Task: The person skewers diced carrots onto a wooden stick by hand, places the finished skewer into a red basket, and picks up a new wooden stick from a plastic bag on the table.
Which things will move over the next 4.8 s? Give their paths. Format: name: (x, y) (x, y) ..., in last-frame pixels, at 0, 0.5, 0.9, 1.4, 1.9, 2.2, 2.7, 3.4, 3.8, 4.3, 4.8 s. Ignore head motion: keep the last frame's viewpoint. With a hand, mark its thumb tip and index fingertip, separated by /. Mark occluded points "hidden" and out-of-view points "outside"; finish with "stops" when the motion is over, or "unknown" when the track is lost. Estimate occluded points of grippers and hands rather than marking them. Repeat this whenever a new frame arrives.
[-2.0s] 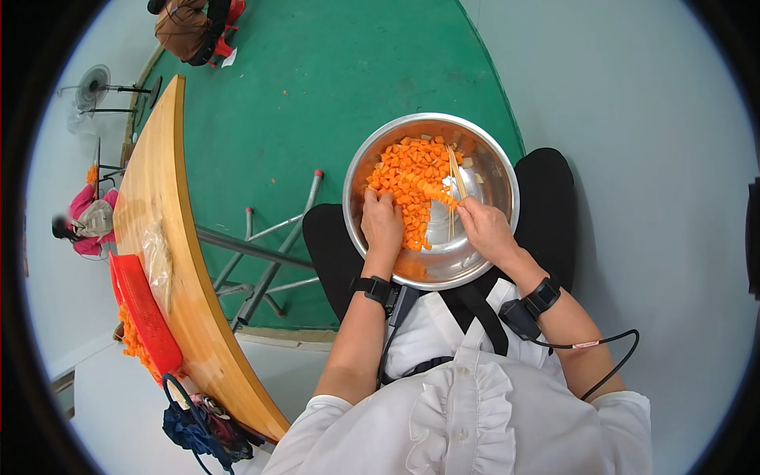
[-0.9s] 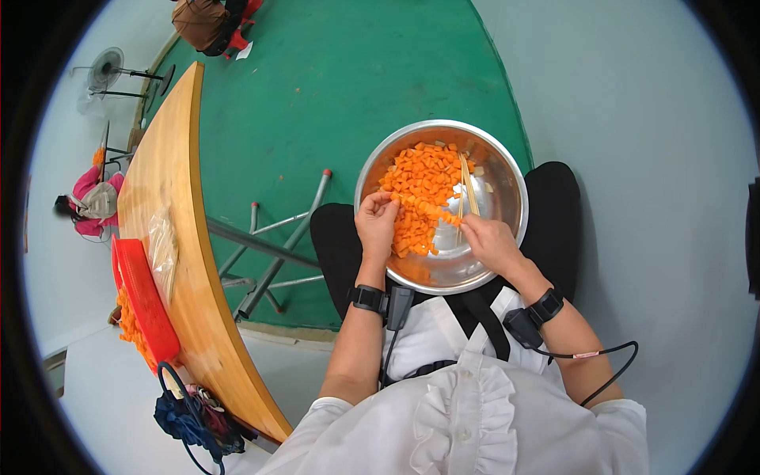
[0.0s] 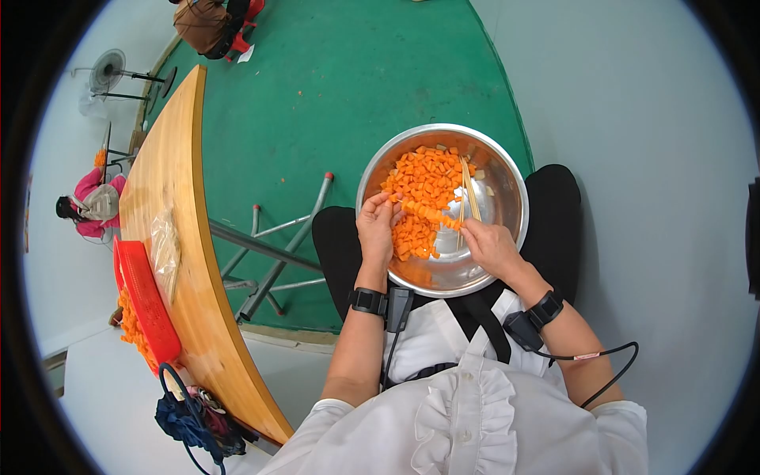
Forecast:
wooden skewer full of diced carrots: (427, 213) (429, 212) (428, 212) (428, 213) (429, 215) (429, 216) (427, 218) (429, 216) (426, 208) (431, 219) (270, 161)
left hand: (387, 199)/(389, 193) (385, 196)/(388, 189) (389, 199)/(392, 194) (389, 199)/(391, 195) (391, 200)/(391, 194) (393, 200)/(393, 196) (386, 200)/(398, 197) (392, 200)/(406, 197) (380, 196)/(404, 184) (398, 209)/(403, 216) (413, 218)/(418, 210)

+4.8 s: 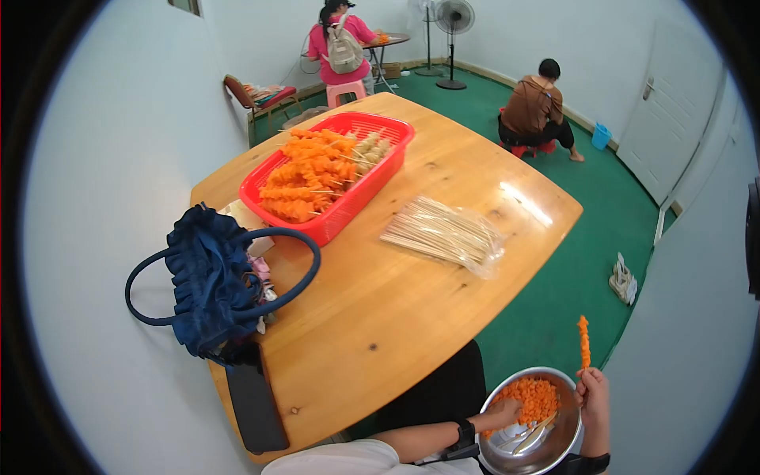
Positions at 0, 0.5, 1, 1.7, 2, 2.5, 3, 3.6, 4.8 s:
wooden skewer full of diced carrots: (584, 343) (426, 147) (311, 136) hidden hidden hidden hidden hidden hidden
left hand: (518, 411)/(520, 410) (520, 412)/(518, 413) (521, 412)/(521, 413) (516, 412)/(511, 415) (512, 396)/(520, 385) (511, 409)/(516, 401) (508, 416)/(509, 411) (523, 412)/(524, 411) (524, 401)/(526, 396)
right hand: (587, 370)/(580, 376) (457, 179)/(457, 190) (396, 138)/(408, 143) (485, 256)/(481, 256) (476, 251)/(479, 251) (542, 321)/(541, 315) (534, 425)/(548, 422) (529, 430)/(529, 435) (549, 430)/(549, 426)

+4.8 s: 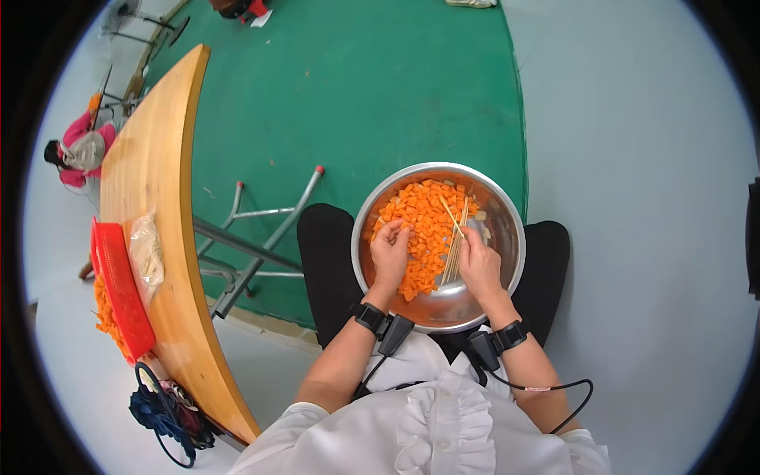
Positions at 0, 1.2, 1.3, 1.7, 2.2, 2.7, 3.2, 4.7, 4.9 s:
thin wooden skewer stick: (452, 217) (429, 241) (431, 242) (433, 245) (441, 247) (436, 250) (425, 235) (445, 218) (443, 221)
left hand: (405, 228)/(404, 220) (409, 233)/(409, 221) (411, 235)/(411, 222) (415, 237)/(417, 226) (426, 246)/(430, 232) (421, 241)/(421, 229) (427, 246)/(428, 235) (422, 281)/(430, 276) (412, 252)/(414, 250)
right hand: (462, 242)/(460, 235) (452, 266)/(448, 255) (452, 265)/(448, 256) (449, 263)/(445, 257) (450, 259)/(451, 261) (448, 262)/(450, 262) (446, 263)/(450, 265) (463, 253)/(462, 255) (462, 254)/(461, 256)

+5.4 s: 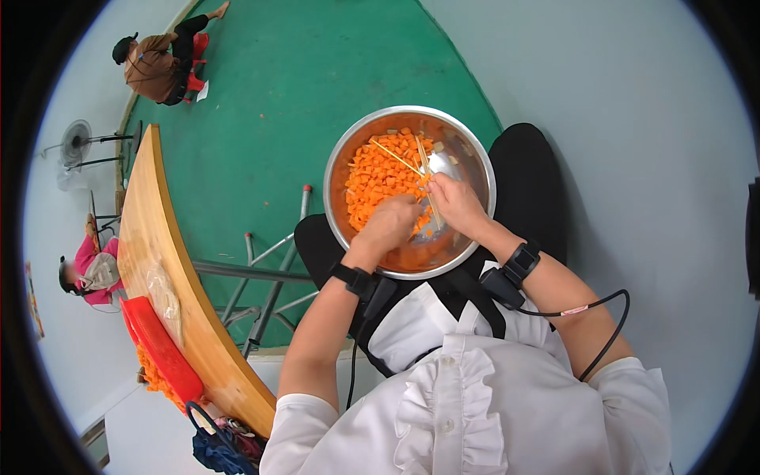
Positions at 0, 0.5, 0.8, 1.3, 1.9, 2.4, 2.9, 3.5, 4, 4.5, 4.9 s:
thin wooden skewer stick: (399, 159) (402, 155) (402, 156) (403, 157) (401, 158) (400, 161) (400, 161) (389, 193) (393, 196) stops
left hand: (409, 220)/(417, 209) (418, 221)/(422, 216) (378, 208)/(379, 206) (420, 233)/(421, 233) (397, 224)/(398, 220) (404, 237)/(402, 238) (394, 214)/(393, 212) (362, 191)/(359, 185) (362, 191)/(360, 186) unknown
right hand: (431, 184)/(433, 188) (432, 181)/(434, 186) (432, 182)/(433, 186) (432, 181)/(434, 187) (431, 183)/(431, 188) (431, 183)/(430, 187) (429, 184)/(432, 189) (425, 204)/(430, 207) (429, 208)/(434, 209) stops

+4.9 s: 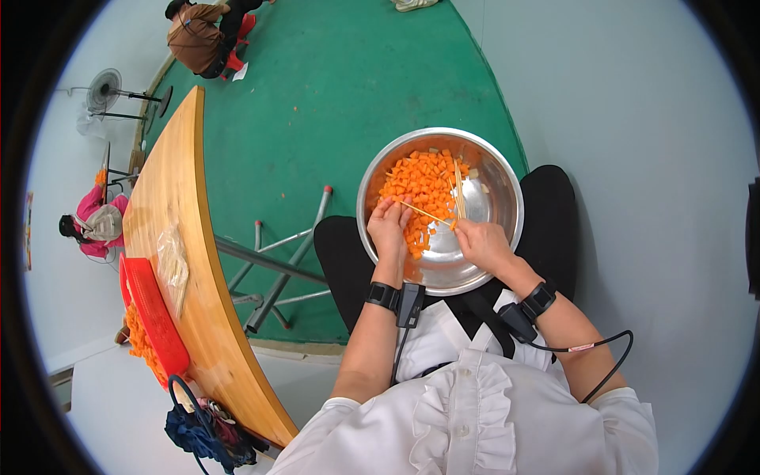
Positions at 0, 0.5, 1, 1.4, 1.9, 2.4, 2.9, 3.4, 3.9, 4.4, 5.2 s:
thin wooden skewer stick: (427, 214) (427, 214) (427, 215) (427, 214) (425, 220) (423, 217) (426, 212) (426, 218) (427, 199) (432, 191) (425, 201)
left hand: (396, 202)/(392, 197) (395, 202)/(392, 197) (396, 202)/(392, 197) (399, 201)/(396, 195) (398, 203)/(398, 196) (395, 204)/(395, 195) (397, 206)/(396, 198) (402, 207)/(401, 197) (428, 215)/(433, 204) (404, 207)/(402, 194) (405, 215)/(405, 211)
right hand: (459, 232)/(464, 234) (457, 233)/(463, 235) (458, 235)/(464, 236) (459, 235)/(465, 237) (449, 241)/(448, 251) (452, 234)/(452, 242) (460, 232)/(462, 230) (448, 235)/(448, 237) (449, 222)/(455, 227) (457, 216)/(459, 222) (457, 223)/(457, 228)

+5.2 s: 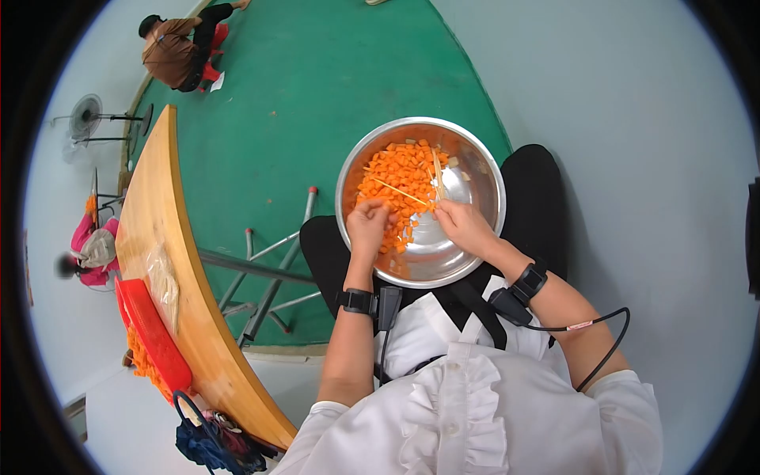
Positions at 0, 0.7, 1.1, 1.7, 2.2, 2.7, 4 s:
thin wooden skewer stick: (404, 192) (410, 187) (402, 204) (402, 205) (402, 208) (406, 207) (425, 168)
left hand: (386, 208)/(386, 204) (380, 186)/(371, 178) (365, 193)/(365, 186) (370, 197)/(367, 191) (373, 196)/(372, 189) (378, 199)/(377, 193) (390, 193)/(390, 186)
right hand: (438, 211)/(439, 217) (442, 209)/(447, 215) (436, 220)/(439, 221) (437, 221)/(442, 223) (431, 229)/(432, 231) (438, 227)/(441, 228) (446, 195)/(443, 201)

